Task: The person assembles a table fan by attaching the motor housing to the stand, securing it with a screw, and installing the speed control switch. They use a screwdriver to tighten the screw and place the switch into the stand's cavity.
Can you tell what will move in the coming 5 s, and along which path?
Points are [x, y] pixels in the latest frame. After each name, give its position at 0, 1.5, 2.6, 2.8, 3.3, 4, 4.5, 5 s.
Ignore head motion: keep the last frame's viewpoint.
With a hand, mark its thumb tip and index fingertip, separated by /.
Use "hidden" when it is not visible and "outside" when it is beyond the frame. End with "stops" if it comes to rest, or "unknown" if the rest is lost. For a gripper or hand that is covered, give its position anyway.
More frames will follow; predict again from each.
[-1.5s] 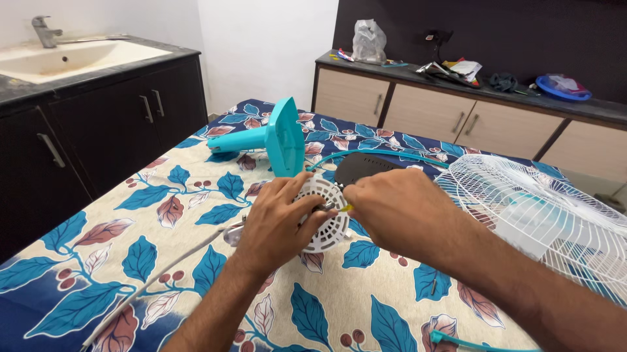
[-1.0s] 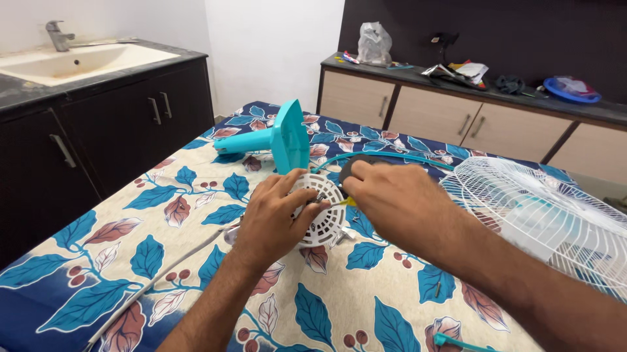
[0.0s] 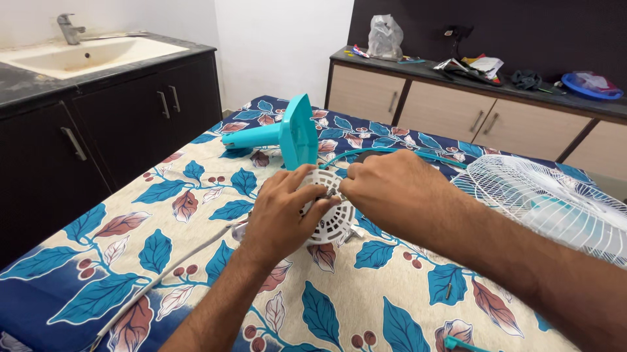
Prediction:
white fan motor housing: [315, 208] [306, 193] [304, 190] [306, 188] [305, 190] [274, 182] [228, 177] [306, 206]
yellow screwdriver: hidden [389, 190] [433, 174] [446, 173] [461, 196] [436, 218] [418, 213] [378, 180]
left hand: [333, 203]/[324, 194] [306, 162]/[299, 155] [319, 185]/[296, 158] [317, 175]/[294, 153] [331, 199]/[292, 155] [292, 185]/[261, 150] [242, 173]/[200, 139] [332, 213]/[304, 166]
right hand: [369, 200]/[357, 188] [373, 182]/[377, 179] [423, 167]/[420, 169] [433, 160]/[423, 168] [447, 201]/[451, 216] [420, 226]/[435, 239] [396, 222]/[410, 225] [372, 190]/[377, 173]

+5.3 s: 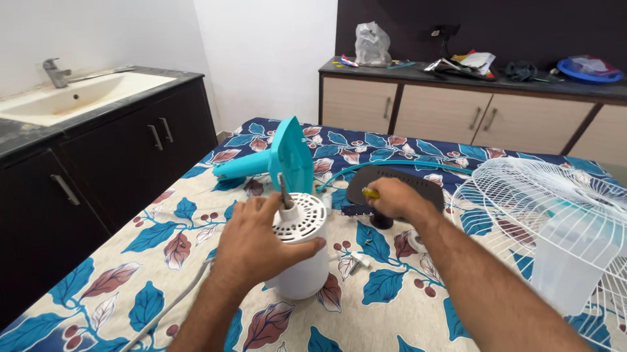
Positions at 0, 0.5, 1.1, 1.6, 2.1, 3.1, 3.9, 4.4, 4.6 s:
white fan motor housing: [298, 248] [297, 247] [298, 248] [298, 247] [298, 245] [304, 240] [292, 257] [215, 211] [193, 206]
yellow screwdriver: [370, 194] [401, 185] [411, 199] [369, 220] [405, 207] [396, 263] stops
black speed switch with white buttons: [359, 209] [387, 196] [395, 194] [403, 197] stops
left hand: [321, 249]/[284, 201] [323, 248]/[283, 203] [326, 251]/[282, 199] [325, 249]/[281, 201] [320, 241]/[280, 199] [337, 247]/[294, 195] [315, 274]/[271, 197] [233, 251]/[221, 190] [212, 246]/[203, 184]
right hand: [369, 204]/[369, 196] [391, 188]/[398, 182] [402, 206]/[408, 209] [374, 228]/[369, 217] [386, 212]/[384, 215] [416, 243]/[405, 227] [357, 329]/[355, 303] [359, 326]/[358, 303] [360, 323]/[360, 302]

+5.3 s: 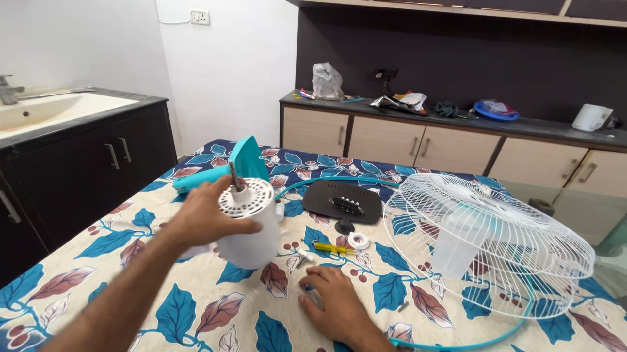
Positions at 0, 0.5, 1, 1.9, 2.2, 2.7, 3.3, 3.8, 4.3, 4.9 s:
white fan motor housing: [248, 225] [247, 214] [238, 227] [225, 231] [222, 233] [227, 241] [245, 230] [213, 231] [205, 227] [212, 226]
teal fan stand: [237, 166] [237, 166] [237, 166] [237, 166] [237, 166] [237, 166] [259, 163] [325, 141] [350, 205] [360, 208]
left hand: [257, 227]/[241, 186] [220, 204]/[206, 204] [208, 223]/[200, 249] [222, 224]/[194, 258] [211, 240]/[215, 249] [183, 237]/[169, 234] [258, 262]/[230, 216] [215, 237]/[183, 221] [209, 226]/[174, 223] [260, 268]/[251, 230]
right hand: [303, 302]/[302, 286] [305, 297]/[310, 276] [304, 293]/[308, 275] [307, 301]/[307, 289] [307, 293]/[309, 281] [261, 206]/[269, 197] [254, 180]/[266, 182] [326, 181]/[336, 182] [369, 234]/[377, 236] [383, 227]/[386, 231]

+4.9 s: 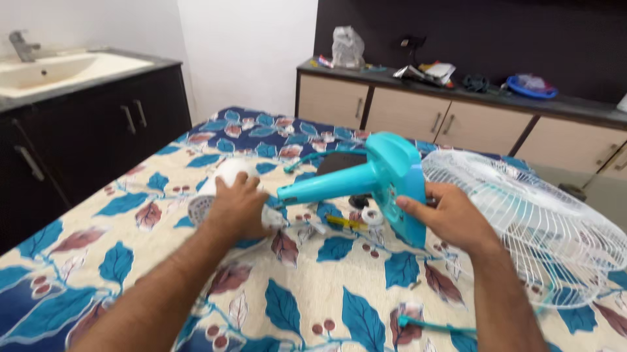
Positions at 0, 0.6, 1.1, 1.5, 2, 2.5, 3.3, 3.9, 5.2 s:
white fan motor housing: [225, 194] [214, 187] [214, 187] [216, 195] [218, 193] [214, 194] [215, 191] [214, 190] [204, 189]
teal fan stand: [377, 183] [374, 186] [358, 188] [354, 191] [345, 183] [357, 195] [354, 188] [354, 188] [353, 177]
left hand: [272, 238]/[264, 200] [264, 221]/[245, 194] [261, 223]/[247, 179] [264, 218]/[252, 191] [265, 222]/[252, 186] [257, 223]/[251, 182] [257, 220]/[260, 176] [254, 220]/[253, 182] [255, 215]/[251, 175]
right hand: [401, 204]/[403, 208] [397, 204]/[400, 212] [383, 210]/[385, 217] [376, 220]/[383, 222] [341, 218]/[337, 206] [294, 197]/[289, 202] [274, 217]/[280, 214] [275, 166]/[275, 168] [270, 155]/[280, 153]

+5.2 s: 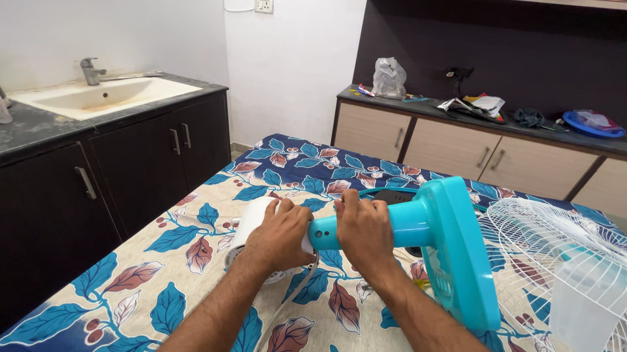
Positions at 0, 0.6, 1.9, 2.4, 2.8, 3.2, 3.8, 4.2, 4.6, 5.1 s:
teal fan stand: [426, 233] [422, 229] [421, 226] [421, 227] [416, 226] [417, 230] [415, 244] [424, 237] [421, 231] [418, 220]
left hand: [311, 267]/[307, 221] [312, 265]/[315, 212] [310, 261]/[310, 223] [309, 259]/[315, 216] [310, 258]/[313, 224] [310, 259]/[312, 227] [312, 257]/[312, 226] [313, 264]/[320, 231] [314, 262]/[319, 229] [307, 255]/[311, 225]
right hand: [334, 203]/[344, 201] [331, 195]/[340, 195] [310, 233]/[313, 222] [312, 243]/[316, 232] [340, 271]/[340, 263] [356, 278]/[355, 275] [311, 268]/[315, 265] [336, 270]/[334, 269] [326, 251]/[321, 258] [320, 238]/[313, 238]

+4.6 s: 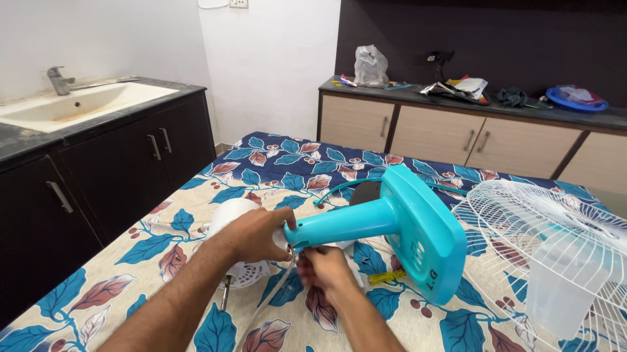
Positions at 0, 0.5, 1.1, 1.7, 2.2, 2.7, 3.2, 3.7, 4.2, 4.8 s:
teal fan stand: [395, 222] [393, 210] [394, 216] [392, 213] [389, 212] [391, 214] [388, 213] [377, 215] [380, 245] [389, 204]
left hand: [286, 262]/[291, 228] [278, 256]/[281, 225] [279, 257]/[280, 223] [277, 250]/[279, 221] [276, 250]/[278, 222] [277, 253]/[278, 222] [276, 254]/[276, 223] [272, 250]/[268, 219] [283, 257]/[283, 218] [300, 240]/[278, 227]
right hand: [304, 249]/[299, 257] [297, 237]/[290, 237] [295, 240]/[289, 238] [289, 238]/[281, 241] [292, 238]/[282, 241] [292, 234]/[282, 238] [293, 236]/[284, 237] [285, 230]/[275, 235] [289, 238]/[283, 241] [296, 237]/[289, 239]

